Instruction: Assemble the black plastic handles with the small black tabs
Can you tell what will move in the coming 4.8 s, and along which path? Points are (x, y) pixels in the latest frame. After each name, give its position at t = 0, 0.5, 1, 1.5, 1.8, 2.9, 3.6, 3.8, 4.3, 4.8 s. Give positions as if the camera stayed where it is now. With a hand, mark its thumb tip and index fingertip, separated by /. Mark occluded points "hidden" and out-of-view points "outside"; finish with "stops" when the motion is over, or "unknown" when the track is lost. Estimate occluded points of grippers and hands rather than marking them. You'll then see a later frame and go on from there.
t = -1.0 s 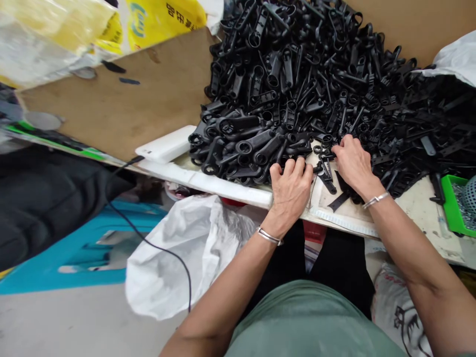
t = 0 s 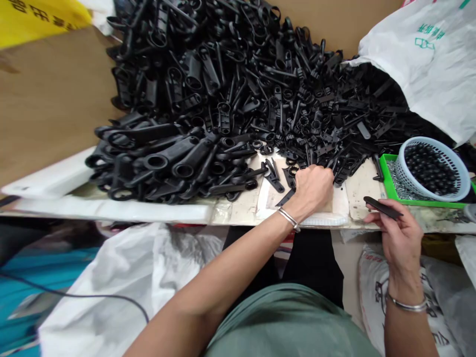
black plastic handle: hidden (307, 204) (262, 211) (257, 207) (264, 207) (267, 214) hidden hidden hidden hidden
small flat black tab: (382, 207) (335, 209) (278, 217) (266, 213) (266, 204) (270, 210) hidden hidden hidden hidden
left hand: (330, 178)/(325, 186) (282, 200)/(289, 201) (264, 213)/(283, 203) (252, 206)/(273, 199) (259, 209)/(276, 195) (271, 224)/(280, 214) (226, 193)/(242, 169) (243, 168)/(255, 159) (254, 173)/(263, 176) (265, 176)/(267, 179)
right hand: (380, 210)/(380, 203) (334, 211)/(336, 211) (278, 222)/(283, 218) (267, 213)/(269, 208) (268, 205)/(272, 200) (265, 204)/(270, 198) (312, 184)/(312, 178) (305, 193)/(303, 190) (273, 188)/(274, 177) (288, 175)/(286, 179)

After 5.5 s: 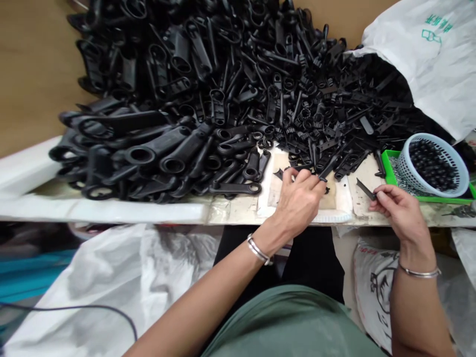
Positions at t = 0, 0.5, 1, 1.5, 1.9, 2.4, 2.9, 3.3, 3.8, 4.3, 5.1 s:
black plastic handle: hidden hidden (307, 211) (296, 220) (286, 222) (287, 234) (285, 217) (287, 217) (287, 217) (284, 218) (282, 220)
small flat black tab: (366, 189) (360, 192) (360, 192) (361, 190) (304, 234) (289, 225) (288, 213) (289, 213) (289, 213) (286, 215) (283, 218)
left hand: (318, 188)/(320, 192) (339, 168)/(338, 174) (310, 211)/(309, 197) (291, 204)/(303, 212) (279, 206)/(295, 215) (283, 220)/(300, 227) (293, 227)/(300, 209) (296, 229)/(302, 210) (291, 228)/(299, 219) (289, 232)/(297, 224) (289, 230)/(292, 233)
right hand: (374, 193)/(375, 193) (379, 188)/(375, 184) (321, 219)/(316, 212) (369, 196)/(367, 196) (312, 233)/(312, 231) (281, 205)/(290, 206) (290, 210)/(286, 196) (289, 207)/(285, 200) (284, 218)/(280, 207) (281, 222)/(277, 208) (283, 214)/(277, 212)

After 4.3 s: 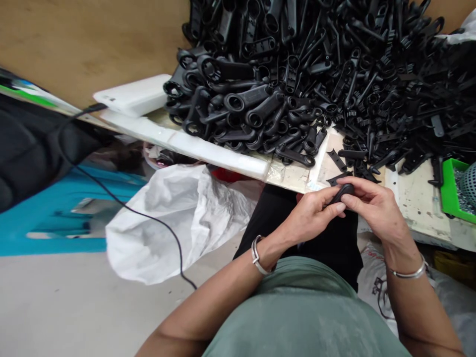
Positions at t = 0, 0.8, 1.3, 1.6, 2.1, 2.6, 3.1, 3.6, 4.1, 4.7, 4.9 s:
black plastic handle: (342, 194) (336, 196) (329, 180) (342, 192) (348, 193) (342, 186) (351, 191) hidden hidden hidden hidden
small flat black tab: (345, 191) (338, 194) (327, 174) (347, 192) (352, 192) (348, 185) (356, 190) hidden hidden hidden hidden
black plastic handle: hidden hidden hidden hidden hidden hidden hidden hidden (387, 160) (402, 164) (365, 186)
left hand: (347, 207)/(351, 204) (341, 206)/(342, 211) (339, 180)/(346, 170) (342, 200)/(344, 172) (339, 199)/(343, 195) (340, 193)/(340, 198) (342, 195)/(346, 195) (300, 173)/(309, 153) (305, 172)/(314, 155) (309, 182)/(319, 171) (330, 179)/(336, 182)
right hand: (339, 197)/(336, 183) (340, 191)/(333, 187) (339, 187)/(343, 177) (344, 196)/(340, 191) (340, 191)/(343, 191) (344, 181)/(341, 183) (347, 194)/(344, 189) (304, 136)/(302, 133) (399, 159)/(391, 147) (414, 163)/(414, 160) (384, 185)/(380, 182)

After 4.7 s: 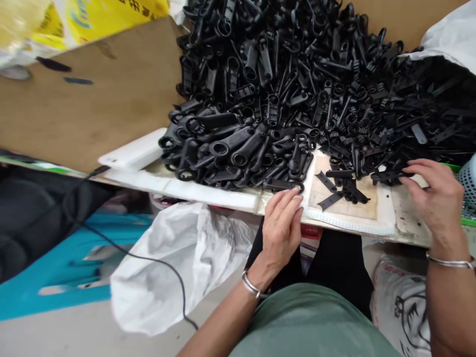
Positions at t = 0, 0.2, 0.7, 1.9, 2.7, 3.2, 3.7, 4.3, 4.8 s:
black plastic handle: (390, 177) (353, 208) (295, 212) (284, 222) (311, 222) (317, 227) (316, 229) (316, 224) (317, 221)
small flat black tab: (326, 181) (326, 181) (324, 179) (344, 248) (332, 239) (323, 225) (320, 222) (320, 220) (321, 217)
left hand: (297, 209)/(305, 198) (314, 208)/(325, 205) (290, 205)/(305, 202) (304, 233)/(297, 214) (314, 242)/(317, 218) (315, 222)/(328, 225) (311, 222)/(330, 234) (322, 234)/(329, 215) (321, 230)/(330, 220)
right hand: (402, 175)/(401, 171) (372, 203)/(366, 203) (332, 182)/(332, 186) (345, 237)/(342, 222) (329, 215)/(326, 217) (330, 208)/(328, 206) (328, 203)/(325, 199) (318, 219)/(314, 206) (316, 220)/(314, 211)

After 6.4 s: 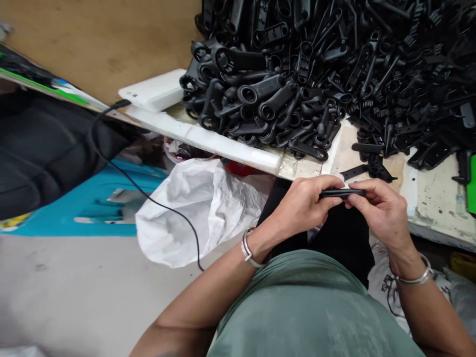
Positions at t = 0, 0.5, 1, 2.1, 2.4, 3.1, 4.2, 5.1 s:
black plastic handle: (341, 192) (358, 201) (338, 178) (360, 189) (357, 187) (361, 186) (309, 121) hidden
small flat black tab: (346, 192) (362, 201) (341, 171) (364, 188) (361, 187) (364, 185) hidden hidden
left hand: (340, 199)/(346, 193) (348, 206)/(352, 206) (344, 178)/(349, 177) (352, 191)/(357, 190) (353, 192)/(355, 189) (353, 192)/(351, 197) (315, 132)/(328, 103) (316, 155)/(327, 148)
right hand: (346, 195)/(347, 190) (350, 202)/(347, 202) (337, 195)/(341, 185) (352, 188)/(355, 188) (350, 187)/(353, 185) (350, 183)/(354, 183) (345, 118)/(331, 105) (424, 170)/(416, 164)

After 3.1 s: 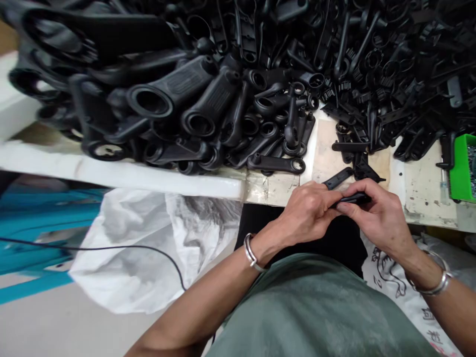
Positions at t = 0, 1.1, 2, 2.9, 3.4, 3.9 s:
black plastic handle: (351, 199) (268, 148) hidden hidden hidden hidden
black plastic handle: hidden hidden (410, 148) (351, 200) (344, 229) (323, 210)
left hand: (343, 207)/(341, 210) (283, 159)/(293, 116) (292, 173)/(304, 162) (334, 199)/(326, 178) (344, 230)/(350, 212) (324, 212)/(331, 195)
right hand: (339, 200)/(343, 199) (324, 132)/(300, 111) (414, 163)/(405, 155) (372, 219)/(371, 209) (391, 185)/(384, 174) (423, 179)/(412, 171)

